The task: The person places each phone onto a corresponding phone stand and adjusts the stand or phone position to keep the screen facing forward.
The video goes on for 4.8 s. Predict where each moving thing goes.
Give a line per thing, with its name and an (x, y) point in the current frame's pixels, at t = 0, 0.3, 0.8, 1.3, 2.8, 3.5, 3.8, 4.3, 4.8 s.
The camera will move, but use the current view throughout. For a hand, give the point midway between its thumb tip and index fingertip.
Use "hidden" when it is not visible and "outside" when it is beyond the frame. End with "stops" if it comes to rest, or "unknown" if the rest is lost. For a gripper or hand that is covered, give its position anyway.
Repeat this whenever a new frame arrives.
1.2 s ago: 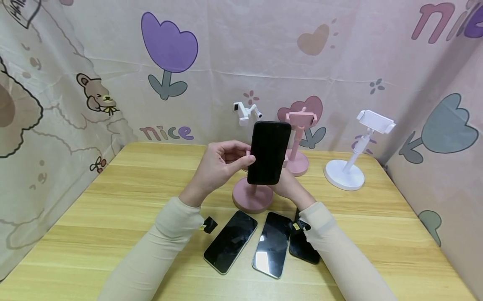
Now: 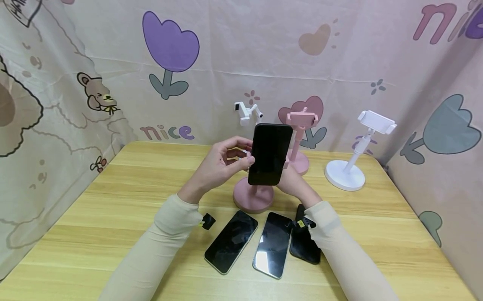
black smartphone: (269, 155) (269, 155) (269, 155) (268, 156) (230, 146) (198, 133) (185, 129) (172, 125) (156, 120)
pink phone stand: (254, 189) (254, 189) (254, 189) (254, 190) (235, 181) (210, 168) (200, 164) (189, 160) (175, 155)
left hand: (248, 153) (244, 146) (247, 153) (247, 156) (215, 152) (180, 144) (167, 143) (152, 139) (138, 135)
right hand: (262, 167) (262, 169) (262, 168) (261, 167) (256, 176) (258, 178) (259, 184) (262, 190) (265, 189)

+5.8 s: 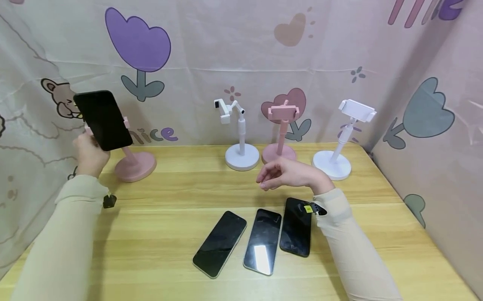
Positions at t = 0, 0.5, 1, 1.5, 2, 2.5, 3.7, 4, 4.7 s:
left hand: (90, 142) (88, 142) (96, 145) (101, 146) (110, 149) (134, 148) (184, 148) (195, 152) (209, 158)
right hand: (257, 186) (262, 181) (264, 175) (264, 174) (265, 173) (268, 170) (274, 160) (276, 156) (282, 144)

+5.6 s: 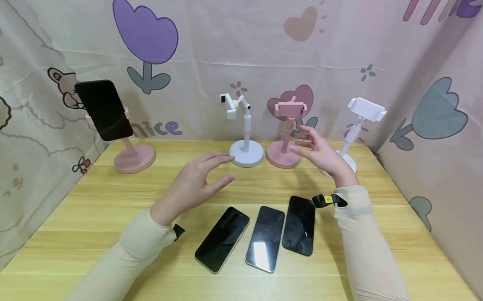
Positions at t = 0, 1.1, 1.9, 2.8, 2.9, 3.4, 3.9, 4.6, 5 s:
pink phone stand: (288, 131) (288, 131) (285, 134) (282, 144) (281, 146) (276, 154) (271, 159) (263, 164) (258, 167)
left hand: (228, 169) (242, 194) (239, 191) (237, 189) stops
right hand: (291, 136) (287, 123) (284, 124) (280, 134) (279, 135) (273, 141) (269, 145) (260, 150) (255, 152)

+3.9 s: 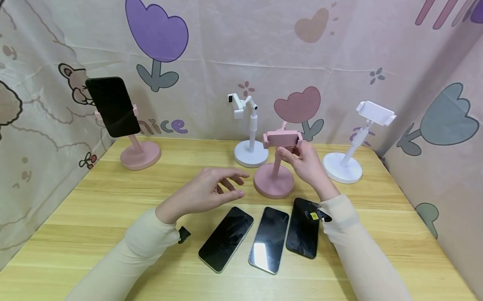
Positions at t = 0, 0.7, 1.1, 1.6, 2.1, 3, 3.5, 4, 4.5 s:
pink phone stand: (278, 160) (270, 165) (265, 168) (261, 170) (259, 172) stops
left hand: (242, 188) (242, 187) (241, 188) (241, 188) (242, 188) (239, 185) (237, 182) (236, 178) (235, 177)
right hand: (276, 146) (267, 151) (262, 152) (258, 155) (255, 157) (254, 159) (259, 174) (285, 198) (298, 202)

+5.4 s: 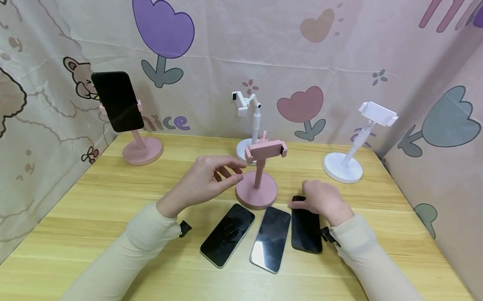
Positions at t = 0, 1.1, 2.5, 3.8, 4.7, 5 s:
black smartphone with white sticker: (306, 224) (313, 218) (313, 213) (312, 208) (305, 198) (304, 193)
right hand: (295, 205) (290, 205) (296, 208) (293, 201) (289, 190) (288, 184)

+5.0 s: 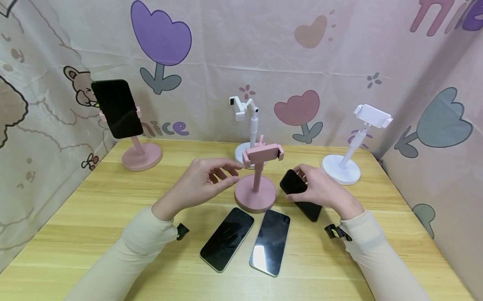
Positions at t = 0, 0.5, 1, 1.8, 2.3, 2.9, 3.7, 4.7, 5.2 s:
black smartphone with white sticker: (301, 195) (298, 190) (298, 188) (296, 179) (302, 169) (308, 163) (312, 161) (305, 150) (299, 144)
left hand: (235, 177) (236, 178) (237, 179) (237, 179) (238, 177) (239, 172) (239, 164) (242, 166) (244, 164)
right hand: (286, 186) (285, 180) (285, 178) (287, 168) (296, 158) (305, 152) (313, 145) (309, 135) (302, 128)

